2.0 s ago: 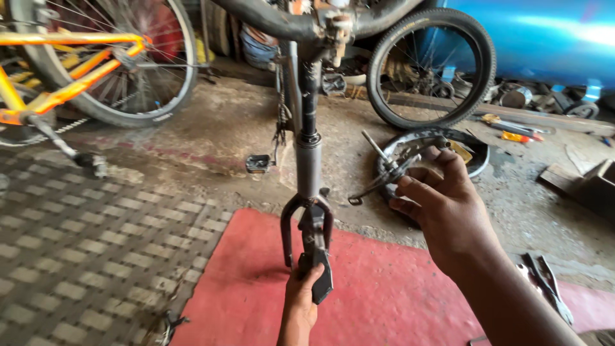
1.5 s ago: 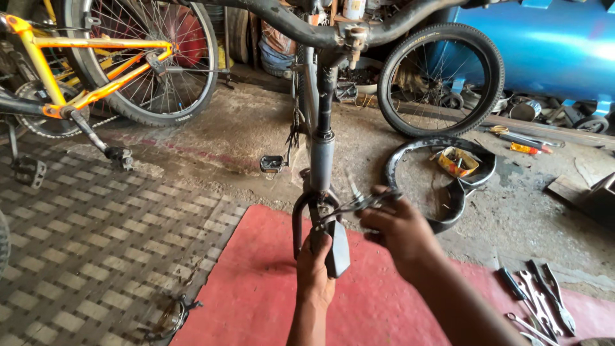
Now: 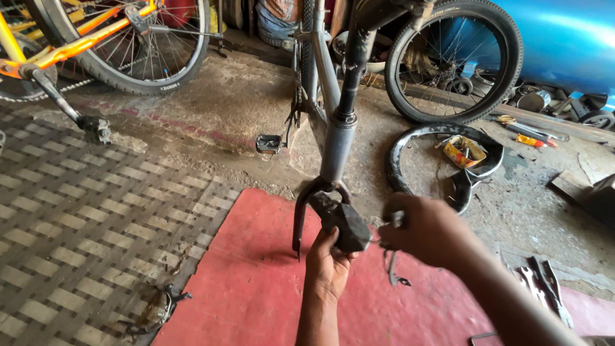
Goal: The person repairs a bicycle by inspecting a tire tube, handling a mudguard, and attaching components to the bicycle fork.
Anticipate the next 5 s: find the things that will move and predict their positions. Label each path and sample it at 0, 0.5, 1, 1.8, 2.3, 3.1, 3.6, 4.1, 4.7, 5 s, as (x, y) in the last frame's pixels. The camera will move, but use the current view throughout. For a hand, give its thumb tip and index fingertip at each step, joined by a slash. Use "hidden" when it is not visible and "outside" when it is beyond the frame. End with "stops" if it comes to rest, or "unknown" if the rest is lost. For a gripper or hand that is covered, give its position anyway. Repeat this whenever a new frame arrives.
black plastic mudguard: (340, 219) (335, 215) (342, 214) (339, 214) (337, 214) (336, 222) (336, 223) (334, 222) (335, 233) (332, 233)
metal caliper brake: (392, 245) (359, 228) (378, 195) (349, 206) (342, 217) (339, 218) (337, 215) (334, 214) (336, 212) (336, 208)
left hand: (333, 227)/(341, 217) (347, 224)/(354, 222) (351, 237)/(353, 234) (354, 231)/(356, 220) (335, 228)/(342, 220) (324, 232)/(341, 222) (323, 229)/(338, 221) (319, 228)/(332, 225) (323, 223)/(296, 198) (322, 220)/(297, 194)
right hand: (381, 229)/(387, 217) (359, 232)/(367, 224) (396, 178)/(390, 189) (369, 194)/(363, 206) (364, 205)/(356, 216) (356, 205)/(352, 212) (356, 196)/(350, 204) (345, 207)/(350, 201) (342, 225)/(349, 177) (337, 222)/(345, 176)

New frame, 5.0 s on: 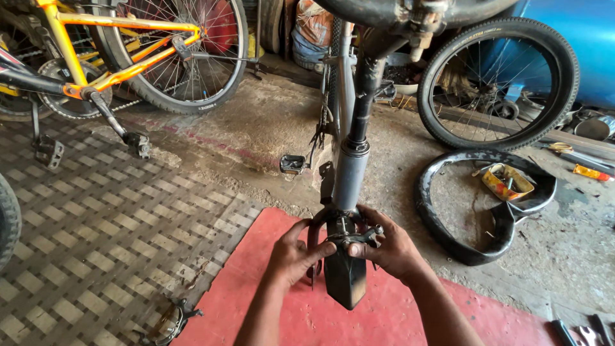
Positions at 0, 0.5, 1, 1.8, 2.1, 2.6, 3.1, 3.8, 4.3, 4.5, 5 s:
black plastic mudguard: (344, 264) (343, 264) (341, 266) (346, 266) (342, 265) (354, 254) (354, 254) (354, 254) (345, 259) (347, 261) (350, 267)
metal caliper brake: (350, 238) (349, 236) (344, 237) (348, 235) (345, 232) (346, 214) hidden hidden (349, 227) stops
left hand: (333, 250)/(312, 221) (335, 248)/(324, 217) (330, 246)/(318, 214) (337, 244)/(328, 217) (336, 241)/(328, 219) (295, 205)/(305, 206) (251, 172)/(337, 144) (353, 158)/(388, 172) (329, 226)/(332, 214) (331, 227)/(333, 216) (333, 238)/(336, 224)
right hand: (349, 253)/(361, 205) (352, 251)/(359, 203) (350, 251)/(360, 205) (354, 248)/(357, 207) (352, 245)/(356, 208) (360, 229)/(364, 197) (345, 231)/(341, 188) (447, 182)/(446, 175) (378, 220)/(373, 215) (373, 221)/(368, 218) (373, 222)/(364, 222)

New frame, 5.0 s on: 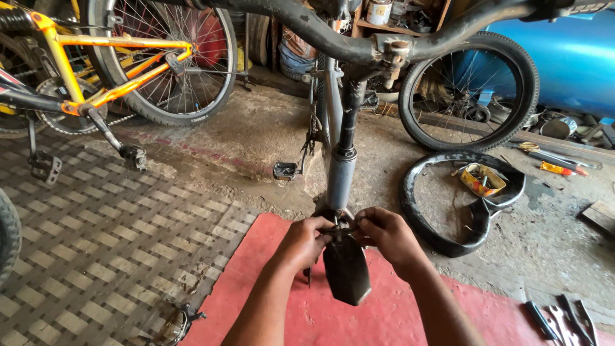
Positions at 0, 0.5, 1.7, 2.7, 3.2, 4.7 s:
black plastic mudguard: (344, 261) (337, 265) (344, 259) (361, 221) stops
metal caliper brake: (339, 230) (339, 235) (340, 227) (347, 219) stops
grey bicycle with black handlebar and fork: (340, 181) (340, 181) (340, 181) (340, 181) (382, 151) (346, 172)
left hand: (329, 238)/(331, 227) (327, 238)/(332, 227) (329, 233)/(327, 226) (313, 141)/(307, 136) outside/(284, 9) outside/(289, 13)
right hand: (361, 224)/(354, 223) (359, 229)/(353, 228) (363, 204)/(358, 206) (475, 100)/(468, 97) outside (346, 206)/(343, 204)

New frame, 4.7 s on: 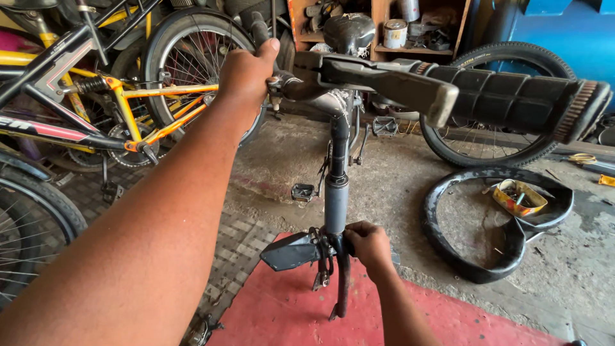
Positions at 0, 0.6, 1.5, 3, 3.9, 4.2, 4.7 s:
black plastic mudguard: (306, 250) (306, 250) (306, 250) (306, 250) (306, 250) (306, 250) (254, 261)
metal caliper brake: (321, 255) (321, 255) (321, 255) (321, 255) (321, 255) (321, 255) (220, 283)
grey bicycle with black handlebar and fork: (335, 205) (334, 205) (309, 89) (324, 206) (233, 217) (201, 226) (247, 224)
left hand: (276, 42)/(271, 71) (280, 44)/(282, 66) (256, 66)/(319, 66) (294, 59)/(322, 73) (172, 77)/(199, 83) (233, 182)/(228, 179) (245, 268)/(231, 239)
right hand: (349, 233)/(347, 231) (428, 114)/(453, 60) (331, 137)/(347, 55) (358, 104)/(357, 100) (282, 66)/(239, 99) (280, 43)/(242, 46) (201, 81)/(188, 68)

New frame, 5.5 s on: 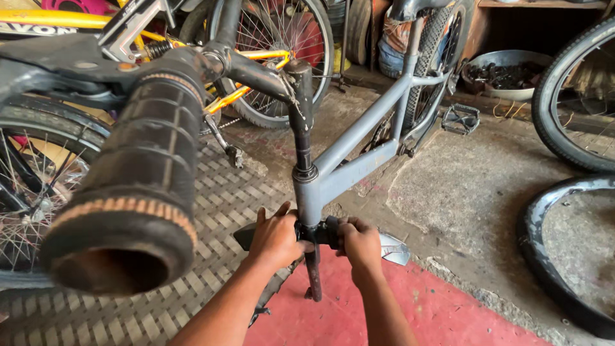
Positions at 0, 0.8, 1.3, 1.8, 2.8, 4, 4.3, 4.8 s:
black plastic mudguard: (329, 234) (320, 235) (330, 238) (334, 242) (332, 249) stops
grey bicycle with black handlebar and fork: (308, 197) (307, 199) (307, 200) (306, 199) (296, 197) stops
right hand: (342, 225)/(338, 225) (325, 228)/(324, 223) (361, 223)/(359, 216) (397, 240)/(400, 250) (328, 230)/(328, 221) (330, 227)/(331, 222) (328, 229)/(331, 224) (335, 217)/(335, 212)

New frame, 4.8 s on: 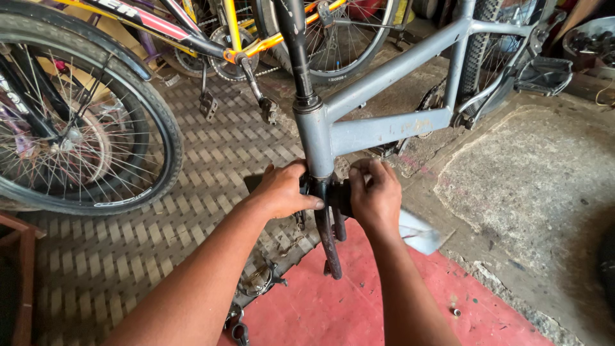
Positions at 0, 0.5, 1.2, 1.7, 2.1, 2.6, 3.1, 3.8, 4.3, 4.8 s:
right hand: (352, 171)/(354, 167) (359, 193)/(348, 177) (358, 194)/(348, 177) (359, 195)/(347, 177) (356, 196)/(345, 176) (352, 189)/(341, 175) (354, 188)/(344, 175) (347, 196)/(345, 176) (337, 206)/(343, 175) (338, 204)/(343, 174)

